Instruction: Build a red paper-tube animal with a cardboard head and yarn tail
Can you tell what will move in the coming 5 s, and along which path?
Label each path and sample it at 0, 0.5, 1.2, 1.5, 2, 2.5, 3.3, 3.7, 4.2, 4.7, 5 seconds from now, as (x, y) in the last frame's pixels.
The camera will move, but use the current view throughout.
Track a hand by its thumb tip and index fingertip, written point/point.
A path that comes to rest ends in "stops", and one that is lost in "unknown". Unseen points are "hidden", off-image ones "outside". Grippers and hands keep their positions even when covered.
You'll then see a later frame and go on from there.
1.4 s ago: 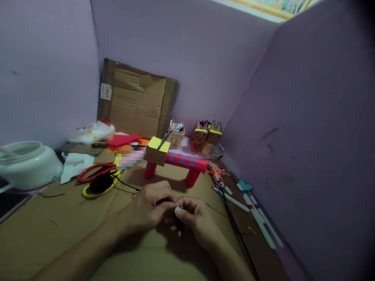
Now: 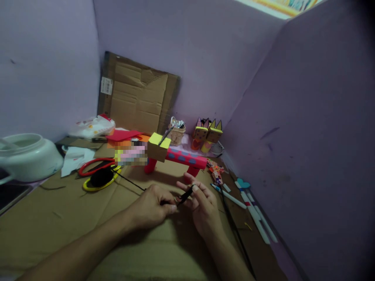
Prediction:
small black yarn bundle (tail): (186, 195) (180, 205) (176, 214) (177, 215) (179, 215) (177, 219) (169, 197) (171, 193) (167, 193) (173, 207) (176, 213)
left hand: (174, 209)/(170, 219) (168, 202)/(170, 207) (171, 199)/(177, 204) (170, 200)/(177, 204) (171, 206)/(182, 199) (175, 212)/(182, 215) (163, 188)/(163, 192) (166, 187)/(164, 189) (165, 185)/(160, 185) (170, 199)/(168, 204) (171, 200)/(171, 207)
right hand: (192, 184)/(190, 186) (181, 192)/(179, 196) (173, 203)/(174, 210) (173, 203)/(173, 210) (173, 201)/(174, 210) (172, 211)/(174, 219) (184, 188)/(178, 186) (170, 200)/(171, 191) (174, 198)/(171, 194) (180, 192)/(167, 198) (176, 202)/(170, 212)

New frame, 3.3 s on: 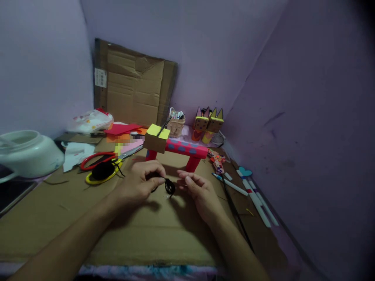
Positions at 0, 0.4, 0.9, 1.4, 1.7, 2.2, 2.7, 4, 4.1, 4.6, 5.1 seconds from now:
small black yarn bundle (tail): (169, 187) (171, 183) (168, 183) (174, 196) (177, 202) (174, 194) (179, 196) (178, 186) (177, 186) (172, 193) (184, 190)
left hand: (164, 178)/(164, 183) (167, 178)/(164, 179) (165, 175)/(160, 175) (171, 189)/(169, 194) (172, 190)/(172, 196) (170, 187)/(171, 192) (168, 190)/(172, 194) (170, 182)/(173, 185) (168, 182)/(170, 188) (171, 184)/(171, 191) (171, 194)/(177, 198)
right hand: (185, 178)/(179, 176) (171, 189)/(171, 181) (175, 188)/(172, 184) (181, 181)/(168, 188) (177, 191)/(171, 201) (172, 191)/(170, 194) (182, 185)/(170, 192) (177, 184)/(179, 189) (176, 184)/(179, 190) (171, 193)/(173, 198) (176, 186)/(174, 191)

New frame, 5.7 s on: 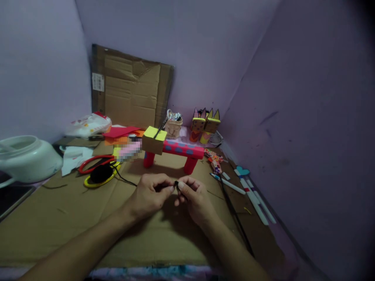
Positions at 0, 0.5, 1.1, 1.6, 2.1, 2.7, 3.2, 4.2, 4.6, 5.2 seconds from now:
small black yarn bundle (tail): (177, 186) (183, 188) (177, 186) (173, 186) (176, 187) (180, 185) (181, 189) (169, 198) (177, 184) (179, 185)
left hand: (173, 187)/(176, 192) (171, 191)/(172, 198) (172, 183)/(175, 184) (171, 181)/(171, 187) (175, 184)/(176, 189) (175, 190)/(176, 198) (168, 182)/(168, 186) (170, 185)/(173, 189) (180, 191)/(184, 191) (175, 191)/(181, 198)
right hand: (178, 183)/(178, 187) (176, 185)/(173, 188) (177, 183)/(176, 188) (173, 184)/(171, 185) (175, 183)/(175, 184) (182, 179)/(181, 178) (181, 182)/(181, 181) (173, 190)/(173, 190) (181, 180)/(178, 178) (186, 177)/(186, 177)

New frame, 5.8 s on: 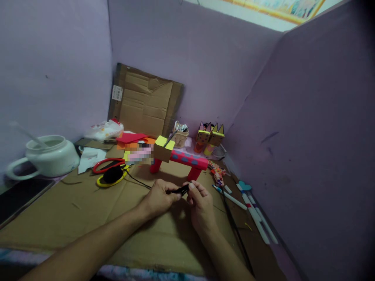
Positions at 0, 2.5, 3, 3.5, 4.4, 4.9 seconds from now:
small black yarn bundle (tail): (183, 190) (186, 186) stops
scissors with red and yellow handles: (124, 164) hidden hidden hidden (167, 215) (118, 195)
right hand: (189, 184)/(186, 185) (193, 182)/(192, 182) stops

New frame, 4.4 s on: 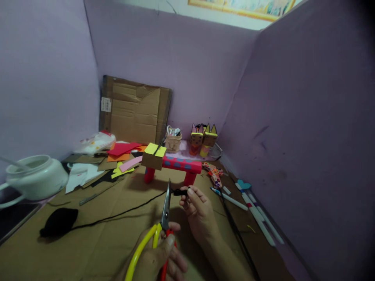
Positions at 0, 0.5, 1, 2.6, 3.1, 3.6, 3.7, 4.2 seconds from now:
small black yarn bundle (tail): (181, 193) (180, 193) (181, 193) hidden hidden (179, 196) (178, 195) (174, 196)
ball of black yarn: (60, 222) (60, 222) (60, 222) (168, 87) (176, 121) (175, 133) stops
scissors with red and yellow handles: (163, 226) (110, 211) hidden (109, 173) stops
left hand: (178, 228)/(178, 225) (115, 213)/(119, 204) unknown

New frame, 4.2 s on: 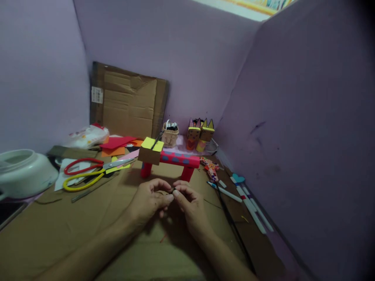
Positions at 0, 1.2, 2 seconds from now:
small black yarn bundle (tail): (173, 191) (174, 197) (171, 204)
left hand: (176, 196)/(170, 190) (177, 195)/(173, 191) (177, 195)/(177, 194)

